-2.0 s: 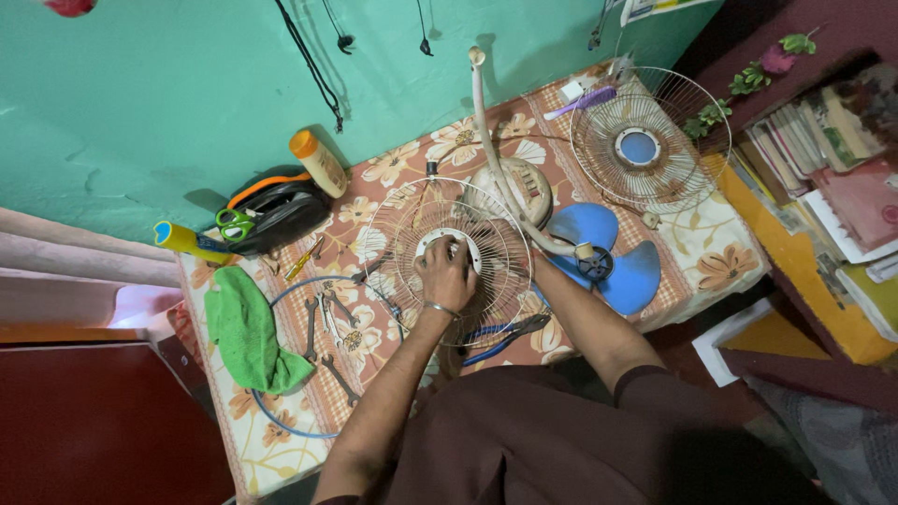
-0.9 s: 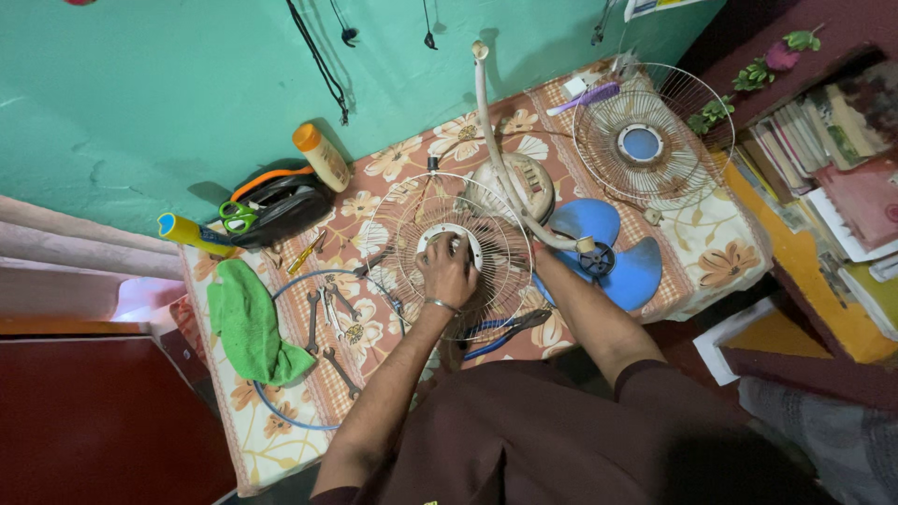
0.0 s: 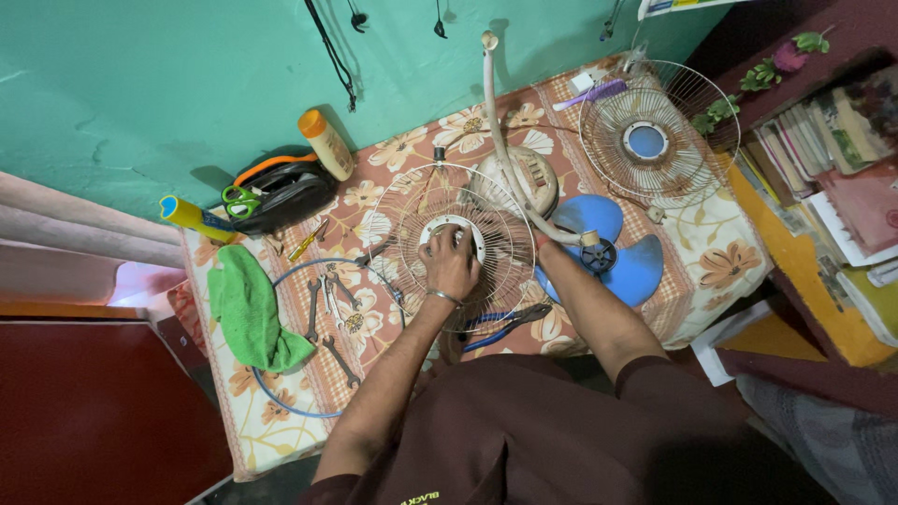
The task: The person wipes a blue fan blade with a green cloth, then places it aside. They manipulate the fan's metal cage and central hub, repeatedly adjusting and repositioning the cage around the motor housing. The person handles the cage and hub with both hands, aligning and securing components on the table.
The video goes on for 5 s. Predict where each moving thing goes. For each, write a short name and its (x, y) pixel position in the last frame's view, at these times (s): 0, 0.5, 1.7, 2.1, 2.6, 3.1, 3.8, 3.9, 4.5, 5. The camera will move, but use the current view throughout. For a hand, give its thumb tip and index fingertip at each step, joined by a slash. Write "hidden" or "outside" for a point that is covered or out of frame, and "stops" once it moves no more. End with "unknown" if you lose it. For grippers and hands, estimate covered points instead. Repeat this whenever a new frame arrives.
white wire fan cage: (452, 245) (451, 247) (450, 248) (449, 249) (449, 249) (444, 250) (457, 251) (453, 255) (430, 267) (398, 266)
left hand: (474, 263)/(467, 229) (473, 264)/(466, 230) (474, 268)/(466, 234) (472, 268)/(465, 236) (472, 268)/(465, 235) (465, 267)/(461, 237) (449, 264)/(456, 243) (446, 268)/(452, 249) (433, 277)/(435, 263) (401, 270)/(401, 257)
right hand: (500, 210)/(483, 210) (497, 214)/(482, 209) (487, 242)/(474, 219) (490, 248)/(474, 222) (497, 252)/(477, 223) (473, 224)/(457, 224) (476, 241)/(487, 222) (474, 245)/(484, 224) (458, 262)/(456, 234) (430, 279)/(424, 251)

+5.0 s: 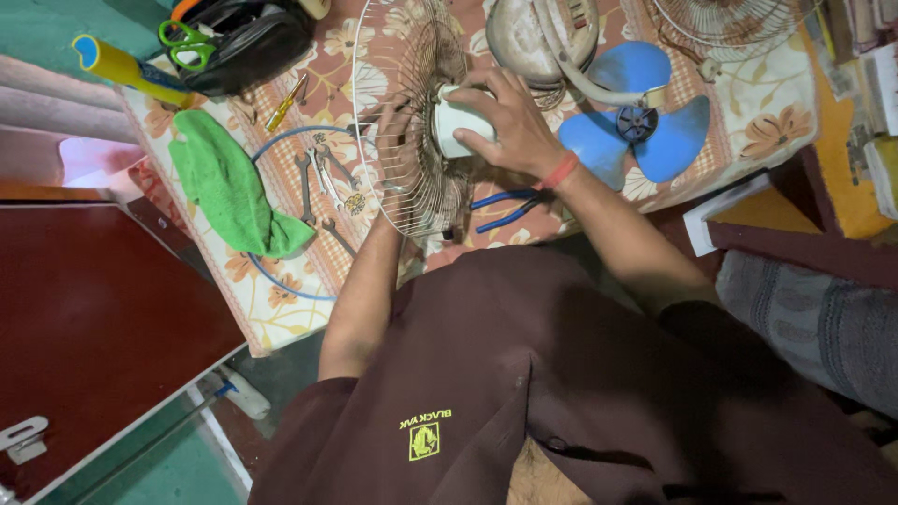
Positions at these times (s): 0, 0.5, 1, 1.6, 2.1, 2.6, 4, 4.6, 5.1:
left hand: (418, 124)/(417, 106) (422, 123)/(425, 107) (424, 120)/(429, 103) (424, 121)/(430, 105) (429, 120)/(435, 105) (432, 120)/(438, 106) (435, 121)/(441, 105) (434, 118)/(438, 100) (435, 110)/(437, 100)
right hand: (461, 137)/(455, 99) (449, 143)/(452, 93) (450, 140)/(453, 93) (450, 143)/(452, 93) (453, 147)/(454, 96) (457, 149)/(458, 96) (455, 151)/(456, 95) (458, 107)/(457, 91) (454, 104)/(457, 92)

